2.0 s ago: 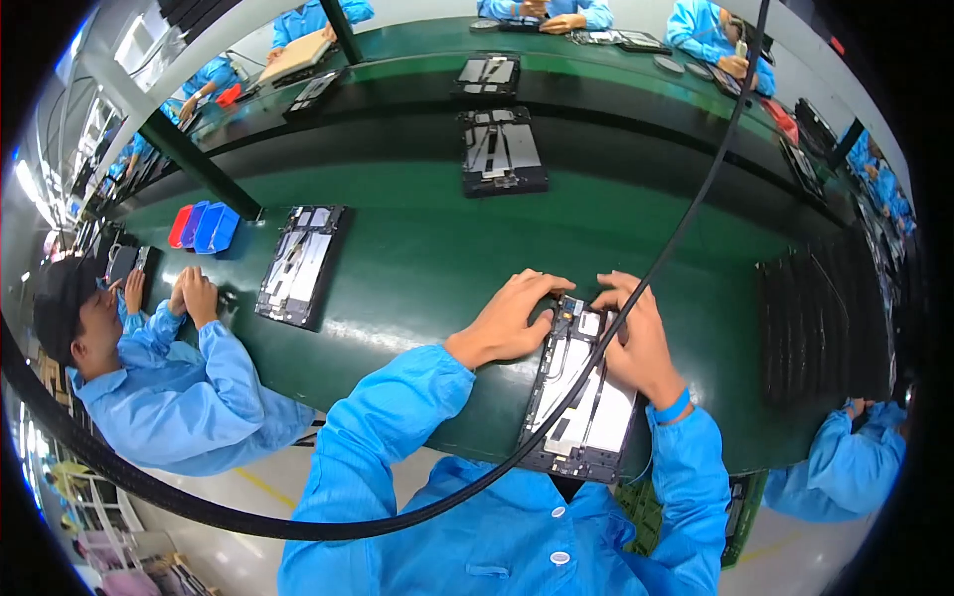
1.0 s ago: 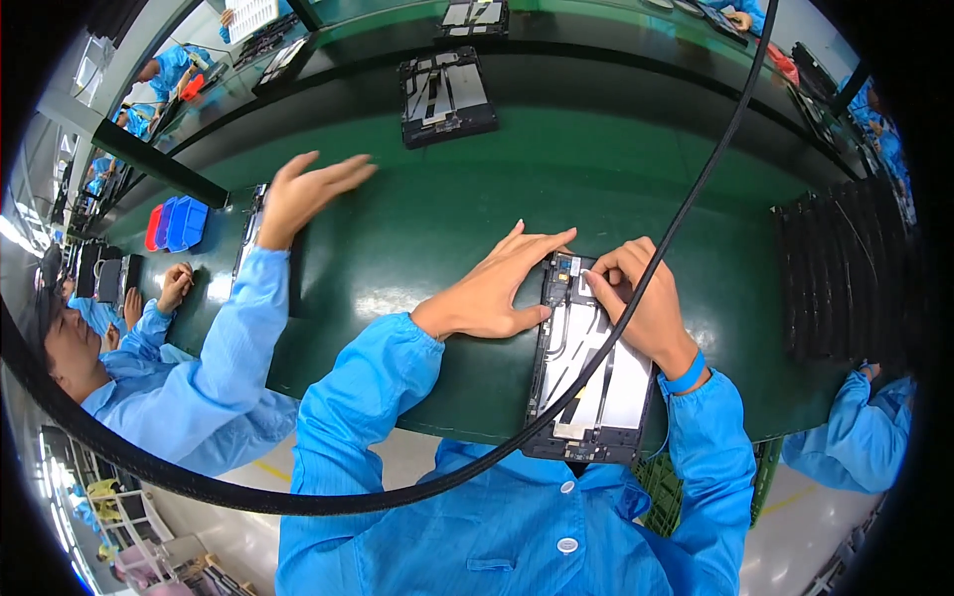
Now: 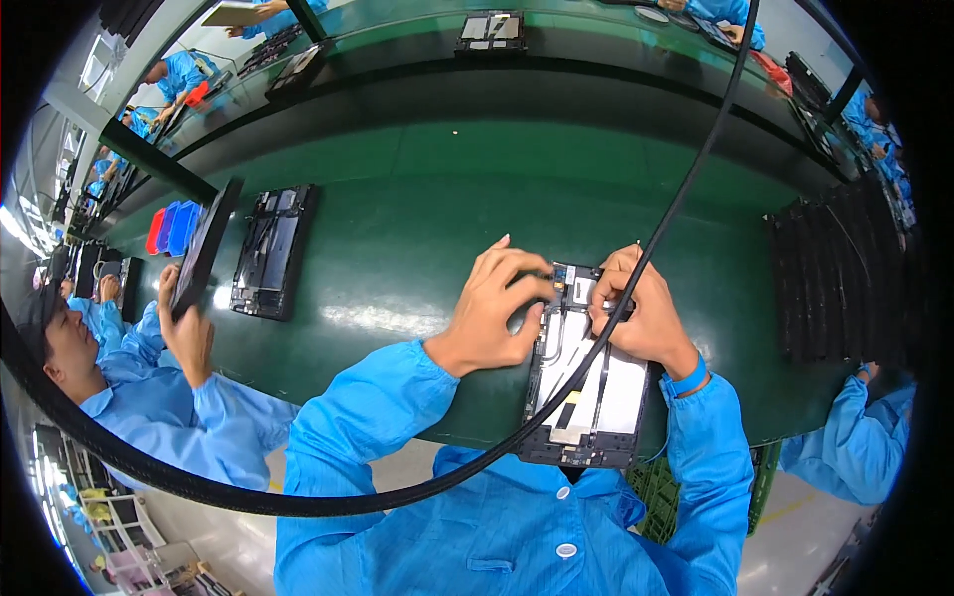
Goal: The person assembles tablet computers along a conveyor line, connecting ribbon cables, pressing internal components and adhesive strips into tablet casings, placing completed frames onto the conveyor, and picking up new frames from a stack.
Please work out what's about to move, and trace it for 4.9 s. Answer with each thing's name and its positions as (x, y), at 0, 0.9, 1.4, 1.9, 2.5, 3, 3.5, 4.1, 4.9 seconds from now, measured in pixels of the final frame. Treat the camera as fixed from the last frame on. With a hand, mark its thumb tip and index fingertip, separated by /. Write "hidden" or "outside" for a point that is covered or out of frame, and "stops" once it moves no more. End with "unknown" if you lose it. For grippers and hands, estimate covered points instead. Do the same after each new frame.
left hand: (532, 308)/(553, 284) (531, 366)/(554, 344) (533, 360)/(549, 337) (532, 342)/(539, 329) (528, 352)/(544, 343) (576, 408)/(609, 387) (606, 378)/(600, 359) (601, 377)/(601, 363) (605, 390)/(601, 359)
right hand: (597, 315)/(603, 310) (600, 321)/(612, 313) (604, 334)/(607, 324) (602, 328)/(610, 326) (606, 327)/(611, 325) (633, 325)/(637, 316) (649, 337)/(654, 329) (648, 333)/(655, 323) (619, 311)/(627, 299)

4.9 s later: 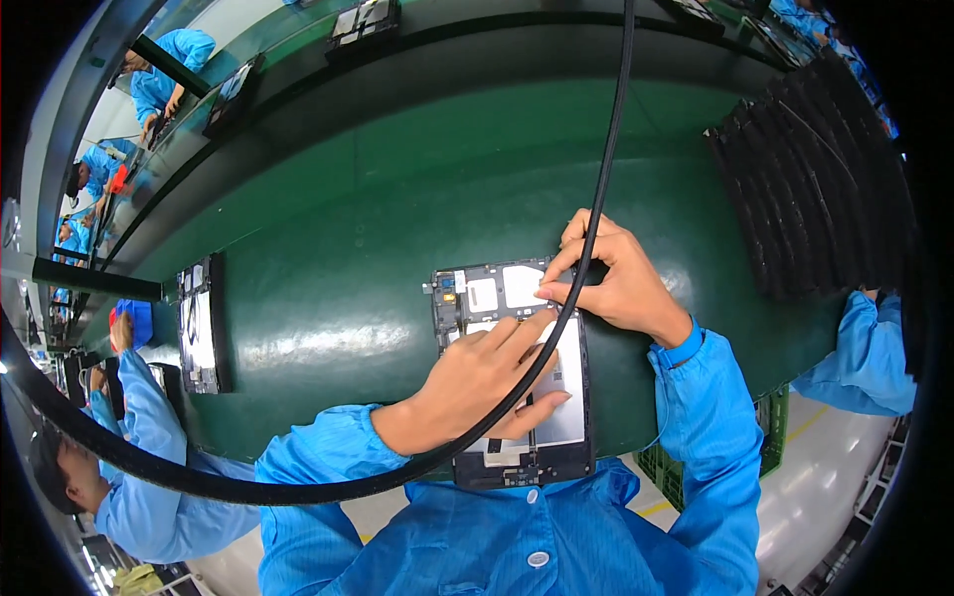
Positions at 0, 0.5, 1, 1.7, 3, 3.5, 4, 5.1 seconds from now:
left hand: (549, 392)/(534, 360) (557, 398)/(529, 361) (566, 400)/(537, 360) (564, 392)/(536, 359) (444, 438)/(452, 420) (444, 436)/(450, 419) (452, 434)/(452, 416) (453, 418)/(448, 388)
right hand: (545, 299)/(552, 282) (568, 314)/(534, 213) (575, 320)/(535, 233) (572, 311)/(536, 237) (507, 370)/(488, 379) (499, 374)/(485, 380) (499, 379)/(470, 386) (477, 368)/(468, 357)

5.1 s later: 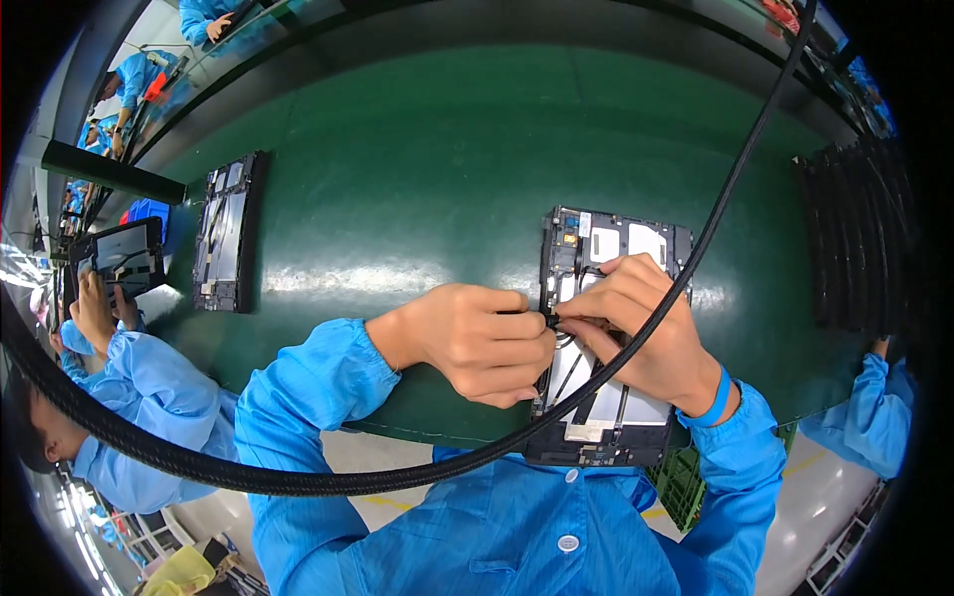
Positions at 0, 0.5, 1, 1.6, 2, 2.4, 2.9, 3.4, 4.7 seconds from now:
open tablet frame with ribbon cables: (610, 338) (612, 340) (613, 341) (621, 338) (622, 323) (618, 299) (602, 310) (601, 308) (646, 351)
left hand: (537, 381)/(540, 345) (542, 378)/(538, 344) (536, 381)/(535, 341) (544, 358)/(542, 324) (538, 353)/(532, 316) (546, 336)/(540, 294) (538, 332)/(536, 292) (542, 340)/(530, 299) (516, 301)/(537, 274)
right hand: (571, 328)/(573, 312) (572, 324)/(573, 296) (580, 309)/(568, 274) (590, 286)/(568, 256) (593, 283)/(567, 238) (580, 274)/(571, 234) (577, 271)/(585, 244) (575, 270)/(580, 236) (571, 256)/(565, 206)

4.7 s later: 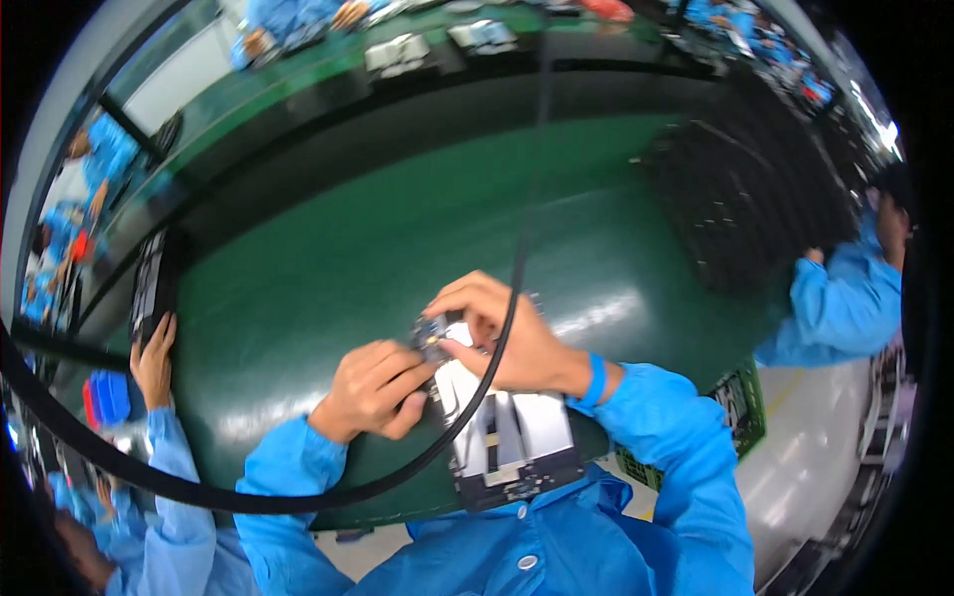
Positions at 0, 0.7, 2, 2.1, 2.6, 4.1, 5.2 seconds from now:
open tablet frame with ribbon cables: (499, 402) (413, 217) (284, 201) stops
open tablet frame with ribbon cables: hidden (809, 148) (529, 392) (513, 404) (527, 400) stops
left hand: (423, 391)/(431, 367) (437, 287)/(451, 248) (421, 322)/(428, 294) (426, 324)/(437, 304) (459, 377)/(469, 291) (462, 379)/(484, 296) (476, 401)/(472, 372)
right hand: (450, 346)/(431, 313) (833, 241)/(840, 195) (529, 471)/(515, 446) (499, 506)/(489, 471) (507, 321)/(494, 305) (509, 349)/(516, 338) (523, 369)/(528, 361)

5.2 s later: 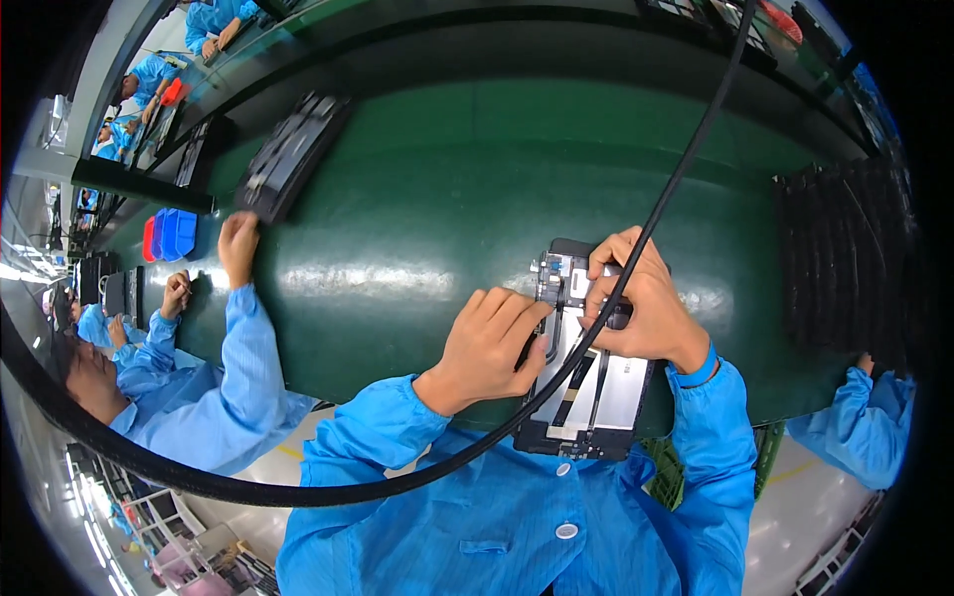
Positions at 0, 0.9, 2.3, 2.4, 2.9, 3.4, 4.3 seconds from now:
left hand: (538, 336)/(546, 307) (567, 344)/(590, 331) (607, 382)/(608, 348) (606, 382)/(606, 350) (609, 383)/(610, 350) (608, 376)/(609, 346) (612, 368)/(607, 344)
right hand: (594, 323)/(602, 317) (644, 320)/(660, 318) (636, 295)/(648, 294) (635, 291)/(644, 287) (650, 308)/(645, 292) (632, 290)/(628, 277) (639, 322)/(620, 256)

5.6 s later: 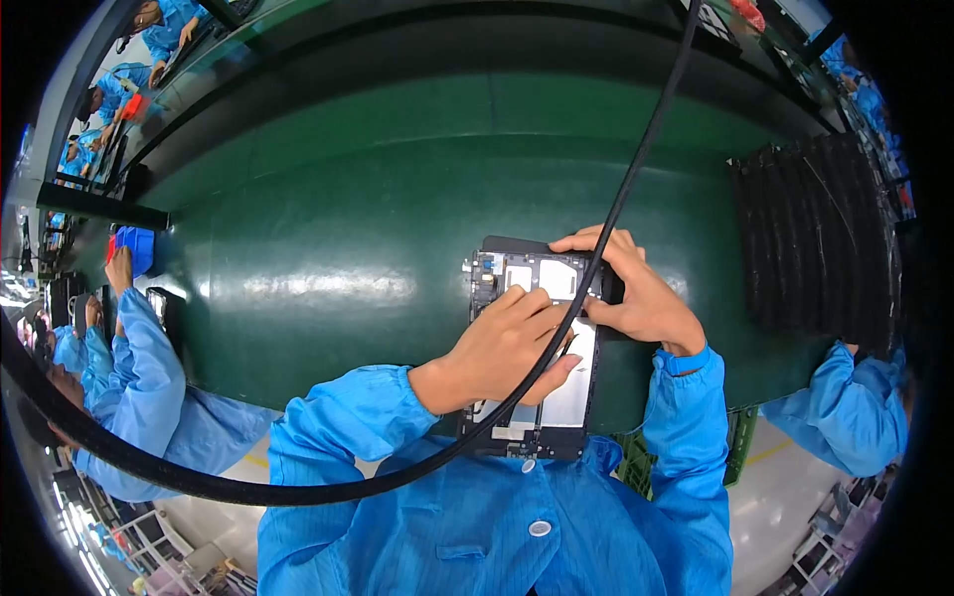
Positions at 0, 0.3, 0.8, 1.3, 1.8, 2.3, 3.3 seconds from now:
left hand: (567, 364)/(562, 337) (537, 327)/(538, 315) (461, 299)/(466, 296) (456, 297)/(462, 293) (452, 323)/(461, 318) (460, 405)/(473, 385) (464, 382)/(473, 360)
right hand: (590, 313)/(562, 250) (599, 290)/(580, 228) (511, 312)/(492, 299) (501, 288)/(485, 275) (522, 333)/(497, 326) (521, 313)/(507, 326) (500, 318)/(479, 314)

